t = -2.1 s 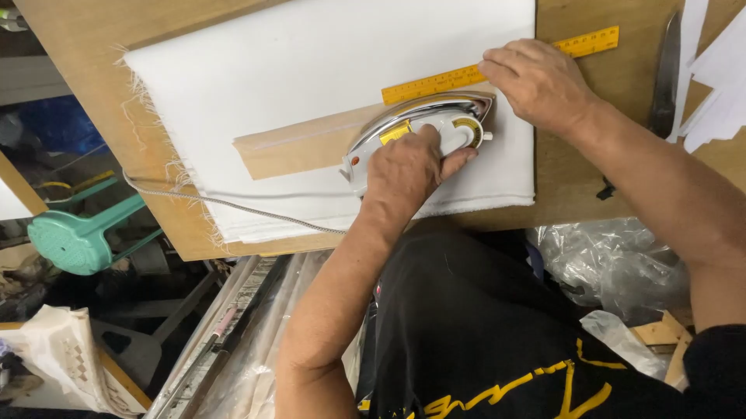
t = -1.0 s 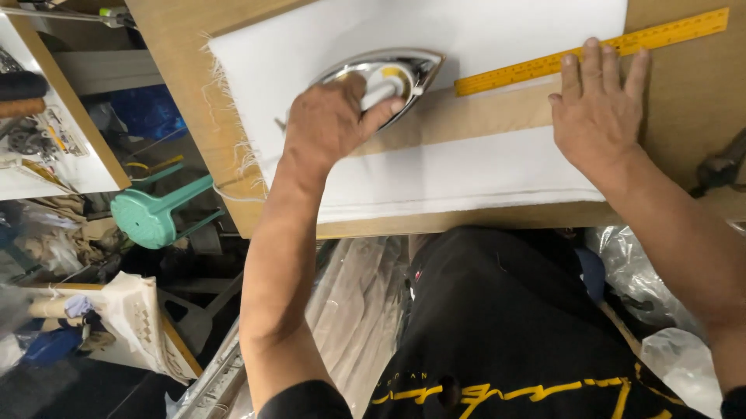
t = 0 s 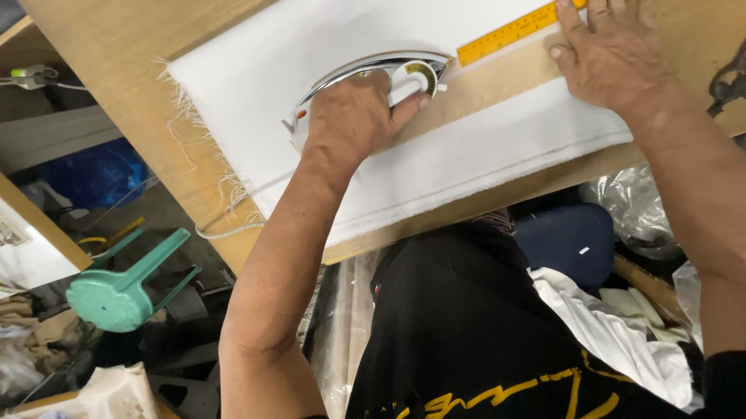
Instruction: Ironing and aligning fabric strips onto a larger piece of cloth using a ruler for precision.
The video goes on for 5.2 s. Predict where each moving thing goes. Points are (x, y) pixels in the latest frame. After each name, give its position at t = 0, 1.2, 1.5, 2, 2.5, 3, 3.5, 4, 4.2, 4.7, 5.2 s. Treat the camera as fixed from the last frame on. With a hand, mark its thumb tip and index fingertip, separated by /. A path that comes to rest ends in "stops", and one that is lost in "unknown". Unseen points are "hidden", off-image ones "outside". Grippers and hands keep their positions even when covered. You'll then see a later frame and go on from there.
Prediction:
white and chrome iron: (369, 97) (367, 105) (364, 114) (358, 131) (343, 152) (285, 192) (271, 107) (301, 116) stops
yellow ruler: (577, 6) outside outside (557, 6) (511, 31) (495, 41) (494, 46) (499, 40) stops
left hand: (425, 98)/(379, 98) (423, 106)/(375, 105) (419, 118)/(372, 118) (411, 135)/(366, 136) (397, 160)/(351, 161) (321, 196)/(285, 211) (315, 111)/(280, 113) (342, 123)/(303, 121) (347, 123)/(303, 118) (353, 126)/(307, 118) (352, 130)/(309, 122)
right hand: (551, 47)/outside (554, 43)/outside (554, 41)/outside (534, 50)/(545, 2) (487, 76)/(498, 27) (477, 84)/(489, 35) (481, 85)/(488, 36) (483, 83)/(491, 34) stops

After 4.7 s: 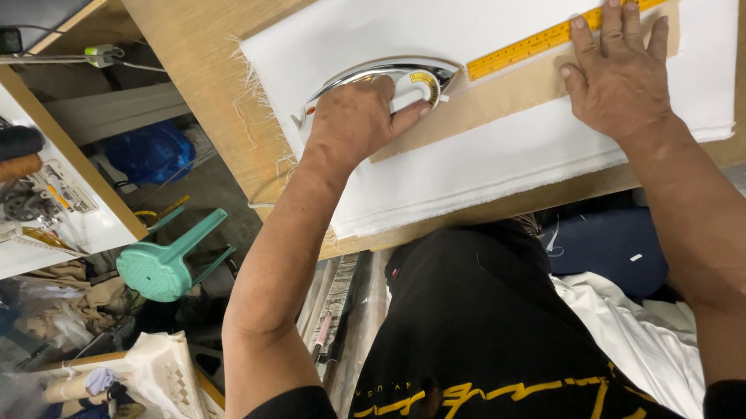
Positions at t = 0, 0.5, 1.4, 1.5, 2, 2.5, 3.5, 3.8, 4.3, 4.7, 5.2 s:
white and chrome iron: (378, 98) (375, 103) (339, 141) (333, 145) (305, 173) (266, 194) (147, 50) outside (128, 29) (137, 43) (137, 43)
yellow ruler: (591, 20) (591, 18) (528, 40) (515, 47) (473, 68) (442, 85) (423, 92) (431, 94) (421, 96) (414, 101) (417, 105)
left hand: (426, 110)/(377, 101) (424, 114)/(377, 105) (384, 151)/(343, 151) (378, 157)/(337, 156) (343, 182)/(306, 180) (294, 201)/(264, 202) (116, 81)/(104, 82) (139, 42)/(100, 24) (139, 68)/(145, 59) (306, 159)/(287, 136) (358, 167)/(343, 144)
right hand: (568, 68)/(577, 16) (567, 65)/(576, 16) (513, 78)/(523, 33) (500, 82)/(510, 40) (458, 106)/(465, 63) (427, 121)/(431, 80) (403, 135)/(407, 92) (409, 136)/(413, 94) (404, 136)/(408, 99) (399, 137)/(406, 94) (398, 146)/(403, 106)

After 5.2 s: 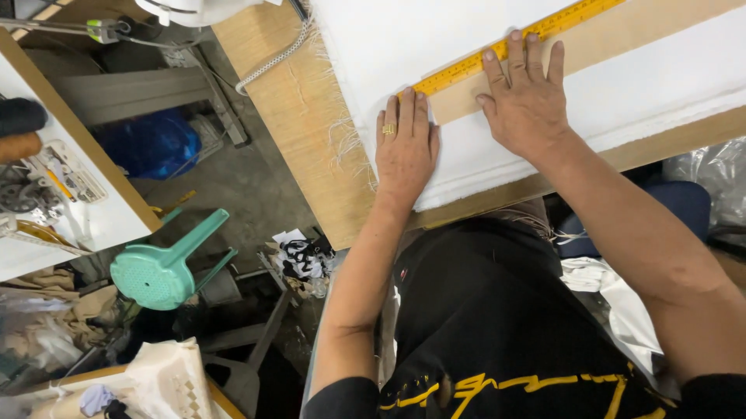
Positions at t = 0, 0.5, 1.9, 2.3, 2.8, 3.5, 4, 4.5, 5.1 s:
yellow ruler: (518, 41) (513, 47) outside outside outside outside hidden hidden hidden
beige fabric strip: (585, 41) (585, 41) (634, 15) (640, 14) outside outside outside outside (535, 22)
left hand: (434, 123)/(421, 95) (431, 132)/(417, 107) (450, 86)/(447, 78) (461, 75)/(456, 81) (591, 56)/(565, 8) (511, 85)/(492, 98) (455, 46)/(453, 57) (450, 38)/(450, 42) (451, 36)/(446, 40)
right hand: (480, 96)/(488, 50) (478, 99)/(487, 53) outside outside (618, 25)/(592, 22) outside outside (572, 90)/(571, 73) (451, 115)/(464, 78)

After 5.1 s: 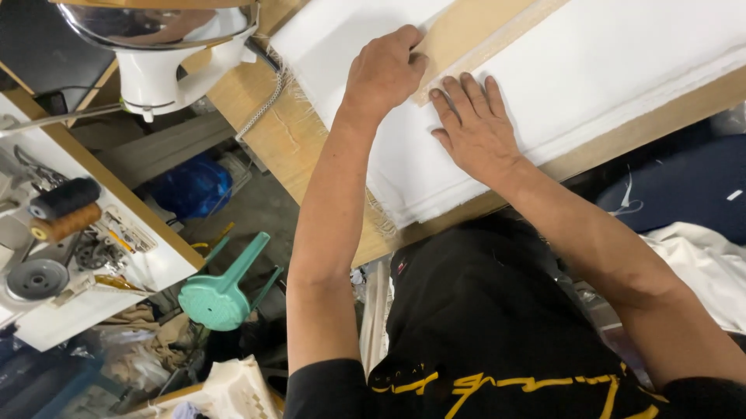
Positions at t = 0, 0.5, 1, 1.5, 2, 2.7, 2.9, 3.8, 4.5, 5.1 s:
white and chrome iron: (161, 44) (161, 44) (161, 44) (161, 44) (161, 44) (161, 44) (161, 44) (161, 44) (161, 44) (271, 48)
beige fabric strip: (495, 23) (494, 29) (500, 34) (499, 38) (509, 43) (513, 42) (514, 45) (508, 50) stops
left hand: (412, 58)/(408, 62) (433, 69)/(433, 69) (440, 86)/(448, 77) (435, 97)/(448, 79) (430, 102)/(447, 83) (433, 111)/(449, 89) (450, 118)/(451, 93) (442, 141)/(446, 110) (272, 110)/(244, 103) (268, 46)/(248, 32)
right hand: (432, 128)/(435, 92) (430, 128)/(432, 91) (430, 128)/(442, 100) (433, 131)/(444, 104) (490, 105)/(482, 100) (484, 97)/(469, 83) (474, 102)/(469, 83) (452, 133)/(448, 91) (456, 136)/(449, 95) (459, 137)/(451, 95)

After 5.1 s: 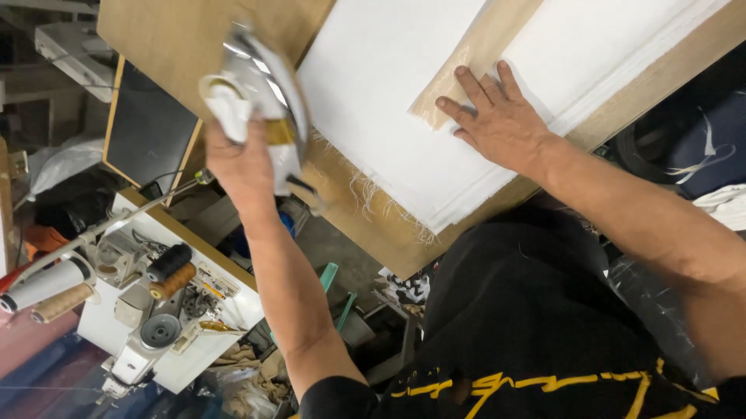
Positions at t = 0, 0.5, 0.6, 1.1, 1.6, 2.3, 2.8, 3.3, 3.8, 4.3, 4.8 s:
white and chrome iron: (262, 111) (375, 116) (376, 116) (375, 119) (376, 115) (375, 113) (372, 112) (373, 113) (373, 112) (378, 104) (383, 97)
beige fabric strip: (495, 35) (495, 35) (495, 35) (495, 35) (495, 35) (488, 24) (491, 21) (493, 17) (494, 16) (501, 15) (509, 12)
left hand: (259, 110)/(243, 103) (388, 128)/(352, 126) (391, 127)/(355, 128) (404, 134)/(357, 131) (408, 129)/(359, 124) (409, 129)/(361, 122) (408, 129)/(360, 126) (410, 130)/(359, 126) (409, 128)/(360, 126) (416, 118)/(366, 115) (420, 109)/(373, 110)
right hand: (458, 134)/(439, 99) (457, 136)/(440, 99) (456, 136)/(439, 100) (456, 136)/(439, 99) (454, 136)/(437, 100) (483, 63)/(459, 51) (487, 62)/(466, 56) (506, 45)/(472, 30) (490, 58)/(467, 54) (490, 62)/(468, 58) (493, 66)/(470, 59)

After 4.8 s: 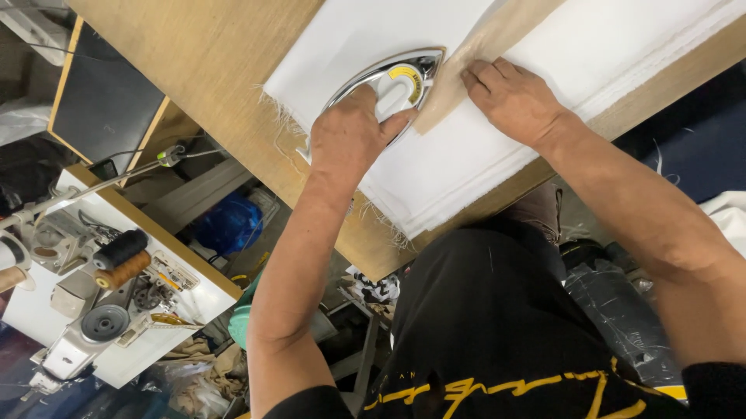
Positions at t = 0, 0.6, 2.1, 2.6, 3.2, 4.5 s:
white and chrome iron: (379, 99) (387, 99) (398, 84) (400, 86) (401, 83) (413, 69)
left hand: (416, 116)/(367, 111) (424, 121)/(372, 112) (435, 100)/(384, 99) (437, 104)/(385, 100) (441, 101)/(390, 92) (453, 86)/(400, 82)
right hand: (487, 81)/(467, 71) (473, 32)/(482, 40) (483, 47)/(504, 65) (499, 21)/(519, 38) (505, 25)/(527, 44) (509, 29)/(529, 44)

